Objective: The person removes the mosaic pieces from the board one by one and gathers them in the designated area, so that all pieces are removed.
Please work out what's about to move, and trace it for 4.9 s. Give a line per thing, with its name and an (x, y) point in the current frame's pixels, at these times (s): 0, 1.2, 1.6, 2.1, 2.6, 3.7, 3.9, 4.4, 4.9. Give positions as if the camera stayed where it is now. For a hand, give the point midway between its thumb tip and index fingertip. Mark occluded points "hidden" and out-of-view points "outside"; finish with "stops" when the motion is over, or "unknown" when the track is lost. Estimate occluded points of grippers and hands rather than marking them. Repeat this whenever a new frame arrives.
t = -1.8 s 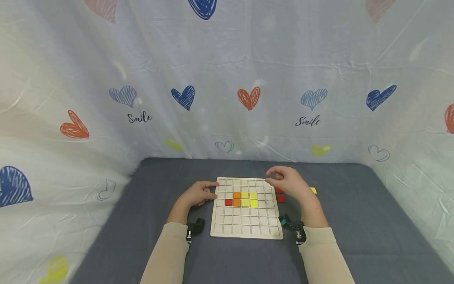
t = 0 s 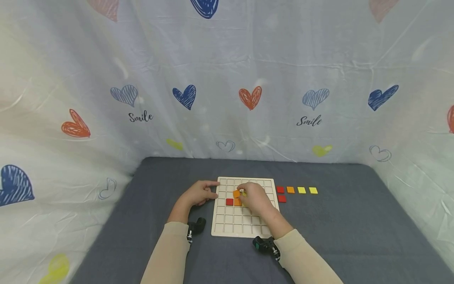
orange square tile: (237, 194) (267, 172) (285, 175) (292, 193) (292, 198) stops
right hand: (236, 193) (268, 173) (286, 176) (294, 194) (294, 198) (261, 178) (252, 184) (245, 195) (245, 194)

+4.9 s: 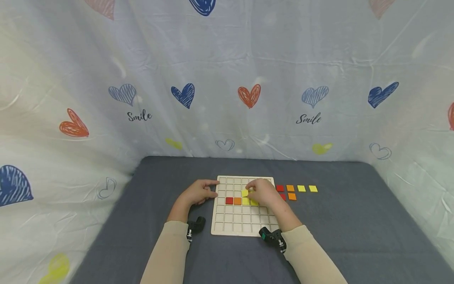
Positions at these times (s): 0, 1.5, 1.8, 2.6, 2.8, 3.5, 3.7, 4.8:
yellow square tile: (245, 192) (296, 177) (302, 188) (304, 198) stops
right hand: (244, 193) (297, 178) (304, 189) (305, 192) (302, 186) (276, 177) (268, 180) (254, 194)

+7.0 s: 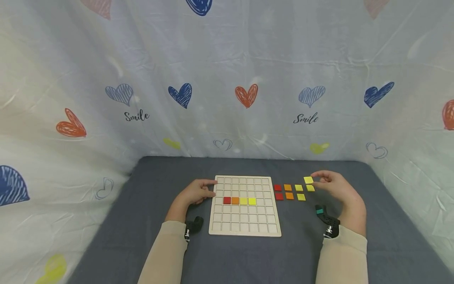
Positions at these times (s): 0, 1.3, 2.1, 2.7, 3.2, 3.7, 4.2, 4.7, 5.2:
yellow square tile: (309, 180) (313, 197) stops
red square tile: (227, 200) (227, 200) (227, 200) (227, 200) (227, 200) (227, 200) (226, 200) (233, 187) (256, 173)
right hand: (309, 180) (313, 184) (282, 173) (249, 184) (231, 195) (227, 202) (226, 199) (232, 188) (256, 175)

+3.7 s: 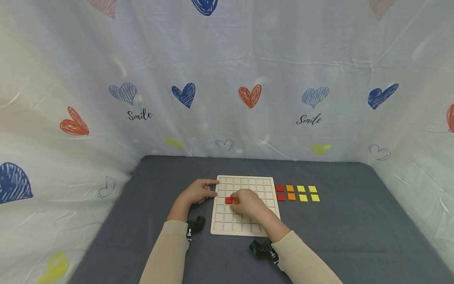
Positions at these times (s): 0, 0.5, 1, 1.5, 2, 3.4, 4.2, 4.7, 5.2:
red square tile: (228, 200) (228, 200) (235, 187) (258, 173) (279, 174) (283, 208) stops
right hand: (229, 202) (228, 199) (235, 188) (258, 175) (280, 176) (282, 188) (250, 185) (238, 202) (239, 203)

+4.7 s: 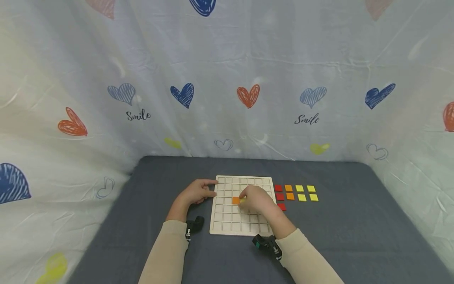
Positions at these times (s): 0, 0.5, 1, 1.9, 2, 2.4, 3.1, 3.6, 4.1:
orange square tile: (236, 200) (236, 201) (236, 200) (247, 191) (252, 189) (272, 190) (294, 206) stops
right hand: (237, 202) (238, 202) (238, 202) (249, 192) (254, 191) (274, 192) (297, 207) (295, 202) (279, 187)

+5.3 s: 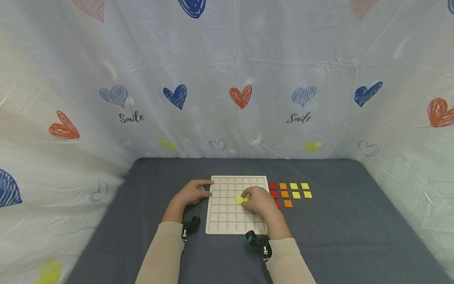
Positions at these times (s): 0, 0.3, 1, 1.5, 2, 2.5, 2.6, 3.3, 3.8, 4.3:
yellow square tile: (240, 200) (239, 200) (243, 192) (268, 184) (296, 197) (298, 204) stops
right hand: (240, 202) (240, 202) (243, 192) (269, 185) (297, 199) (301, 204) (301, 204) (283, 185) (258, 190) (248, 200)

